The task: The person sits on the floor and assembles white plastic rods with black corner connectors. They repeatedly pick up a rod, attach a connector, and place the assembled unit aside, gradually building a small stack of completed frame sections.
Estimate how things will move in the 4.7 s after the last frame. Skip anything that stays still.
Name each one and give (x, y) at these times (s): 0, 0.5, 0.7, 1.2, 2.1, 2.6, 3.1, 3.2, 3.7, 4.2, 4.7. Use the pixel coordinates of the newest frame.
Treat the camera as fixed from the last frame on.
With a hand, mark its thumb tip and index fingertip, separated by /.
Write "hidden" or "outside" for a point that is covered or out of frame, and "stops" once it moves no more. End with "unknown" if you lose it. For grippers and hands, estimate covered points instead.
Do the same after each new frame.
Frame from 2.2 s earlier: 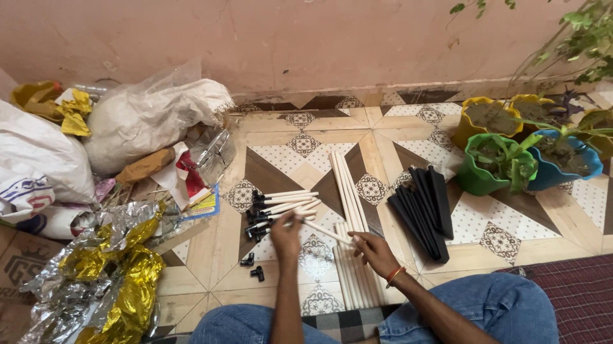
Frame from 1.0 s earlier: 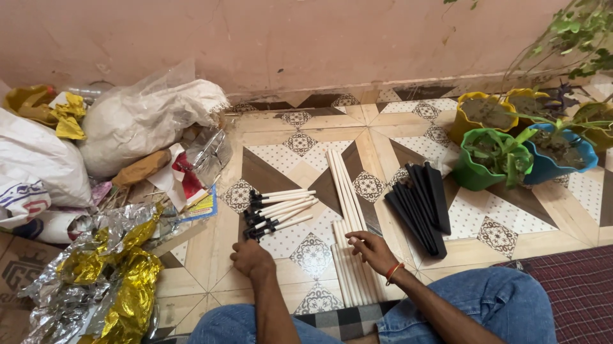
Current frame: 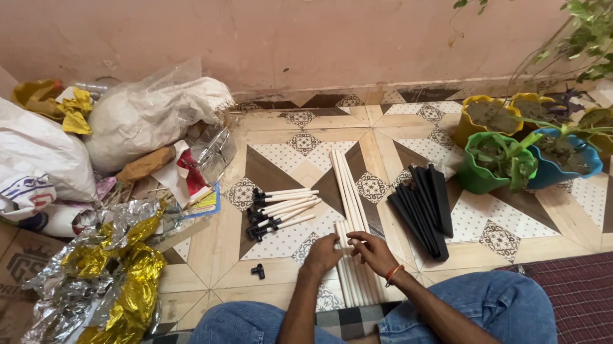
black corner connector: (338, 247) (341, 254) (333, 232) (334, 224) (335, 228) (340, 225) (332, 221) (303, 216) (253, 238) (254, 242) (254, 245)
short white plastic rod: (343, 260) (348, 273) (351, 268) (353, 257) (356, 253) (358, 252) (364, 248) (339, 230) (285, 237) (293, 244) (284, 234)
left hand: (339, 251)/(338, 238) (339, 245)/(346, 235) (328, 225)/(338, 221) (327, 220)/(331, 217) (334, 227)/(332, 221) (336, 224)/(339, 216) (329, 221)/(329, 213) (302, 215)/(301, 210) (254, 236)/(241, 242) (268, 254)/(261, 252) (272, 259)/(258, 256)
right hand: (353, 241)/(348, 235) (344, 265)/(347, 269) (347, 246)/(350, 257) (348, 246)/(345, 253) (347, 246)/(351, 253) (353, 240)/(349, 253) (364, 227)/(346, 244) (367, 224)/(354, 238) (372, 226)/(356, 236) stops

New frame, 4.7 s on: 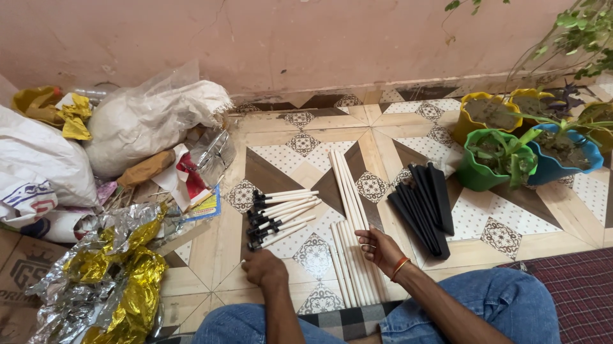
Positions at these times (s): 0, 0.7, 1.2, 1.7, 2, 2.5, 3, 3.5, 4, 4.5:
black corner connector: hidden (330, 262) (337, 271) (341, 256) (341, 247) (330, 227) (336, 227) (334, 223) stops
short white plastic rod: hidden (340, 271) (343, 277) (348, 269) (354, 266) stops
left hand: (273, 261)/(258, 258) (332, 257)/(333, 240) (340, 264)/(335, 241) (341, 247)/(346, 237) (340, 238)/(345, 231) (323, 224)/(330, 217) (332, 226)/(337, 219) (329, 224)/(331, 220) (332, 224)/(332, 220) (336, 225)/(335, 222)
right hand: (371, 228)/(355, 236) (361, 237)/(351, 242) (360, 238)/(351, 242) (348, 255)/(349, 262) (354, 239)/(350, 247) (349, 245)/(344, 249) (350, 244)/(344, 249) (346, 248)/(344, 255) stops

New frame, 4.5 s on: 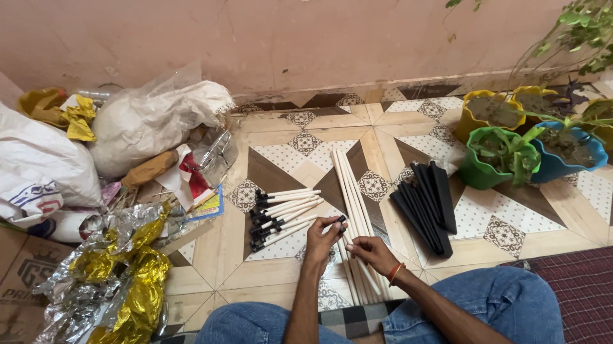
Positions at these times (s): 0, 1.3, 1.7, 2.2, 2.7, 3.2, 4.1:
short white plastic rod: (362, 265) (362, 255) (357, 248) (360, 251) (364, 256) (363, 255) (367, 262)
right hand: (349, 247)/(351, 256) (351, 243)/(352, 243) (355, 244)/(351, 259) (357, 245)/(359, 260) (360, 244)/(362, 261) stops

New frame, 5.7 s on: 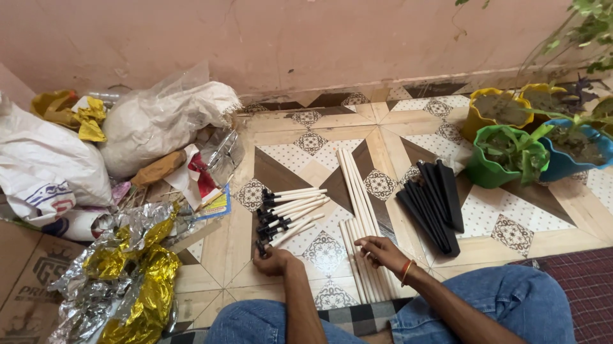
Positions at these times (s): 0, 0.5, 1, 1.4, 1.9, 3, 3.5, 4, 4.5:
black corner connector: (262, 250) (261, 249) (261, 240) (318, 220) (304, 218) (336, 219) (352, 222) (353, 226) (354, 230)
short white plastic rod: (290, 233) (292, 234) (292, 227) (349, 204) (323, 235) hidden (349, 252) (354, 261) (364, 275)
white plastic rod: hidden hidden hidden (351, 262) (353, 261) (406, 217) (416, 219) stops
left hand: (265, 249)/(260, 248) (267, 247)/(258, 245) (264, 240)/(256, 236) (323, 225)/(317, 214) (308, 222)/(302, 208) (338, 228)/(334, 207) (353, 230)/(350, 212) (354, 234)/(351, 217) (356, 237)/(353, 220)
right hand: (363, 243)/(356, 245) (363, 244)/(356, 244) (365, 240)/(359, 238) (375, 227)/(371, 213) (353, 269)/(363, 272) (387, 221)/(385, 222) (395, 217)/(389, 215) (390, 218)/(383, 218) (389, 221)/(381, 218)

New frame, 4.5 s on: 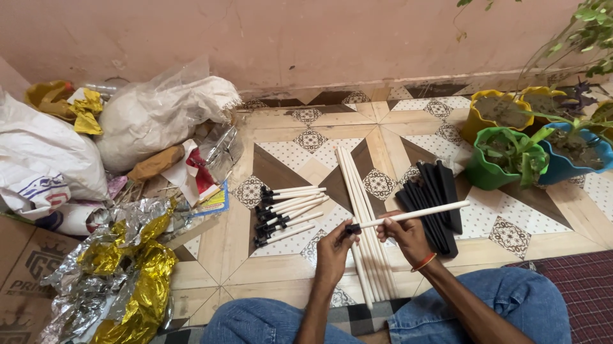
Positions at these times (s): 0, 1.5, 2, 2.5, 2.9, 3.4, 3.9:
black corner connector: (261, 242) (261, 242) (261, 242) hidden hidden hidden (405, 166)
short white plastic rod: (291, 233) (291, 233) (291, 233) (291, 233) (291, 233) (293, 238) (389, 204)
black corner connector: (352, 229) (385, 245) (349, 222) (261, 213) (256, 214) (252, 215) (264, 211)
short white plastic rod: (362, 274) (391, 275) (373, 262) (296, 240) (293, 241) (288, 236) (297, 237)
white plastic rod: (414, 214) (428, 221) (392, 189) (292, 163) (285, 165) (279, 160) (302, 160)
left hand: (354, 236)/(351, 219) (399, 254)/(387, 239) (352, 226)/(352, 221) (264, 214)/(261, 205) (258, 218)/(255, 209) (256, 217)/(251, 206) (265, 216)/(262, 203)
right hand: (388, 221)/(380, 218) (435, 207)/(434, 224) (380, 209)/(368, 210) (325, 244)/(319, 235) (311, 241)/(303, 226) (312, 240)/(306, 227) (382, 222)/(382, 218)

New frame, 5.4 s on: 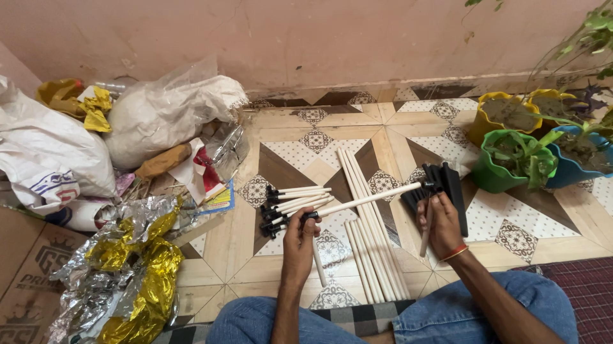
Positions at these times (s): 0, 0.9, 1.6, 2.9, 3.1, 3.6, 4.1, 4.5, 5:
black corner connector: (430, 186) (427, 191) (422, 201) (424, 200) (420, 201) (420, 201) (420, 202) (420, 200) (420, 195)
short white plastic rod: (427, 226) (429, 229) (426, 238) (431, 240) (429, 244) (427, 242) (427, 243) (427, 241) (424, 229)
black corner connector: (310, 217) (313, 219) (312, 225) (316, 229) (315, 228) (313, 228) (314, 230) (314, 229) (321, 236)
short white plastic rod: (318, 260) (319, 265) (316, 278) (325, 282) (322, 279) (322, 277) (322, 277) (323, 279) (323, 270)
white plastic rod: (370, 199) (371, 203) (366, 212) stops
left hand: (312, 220)/(314, 210) (317, 221)/(318, 211) (305, 219)/(317, 221) (319, 225)/(322, 230) (318, 225)/(322, 227) (318, 225)/(322, 229) (319, 226)/(323, 228) (317, 225)/(322, 229) (317, 230)/(332, 225)
right hand: (434, 197)/(429, 204) (431, 201)/(426, 182) (434, 203)/(415, 196) (434, 196)/(415, 201) (430, 197)/(413, 203) (432, 197)/(414, 201) (432, 196)/(413, 201) (431, 196)/(414, 201) (433, 194)/(416, 181)

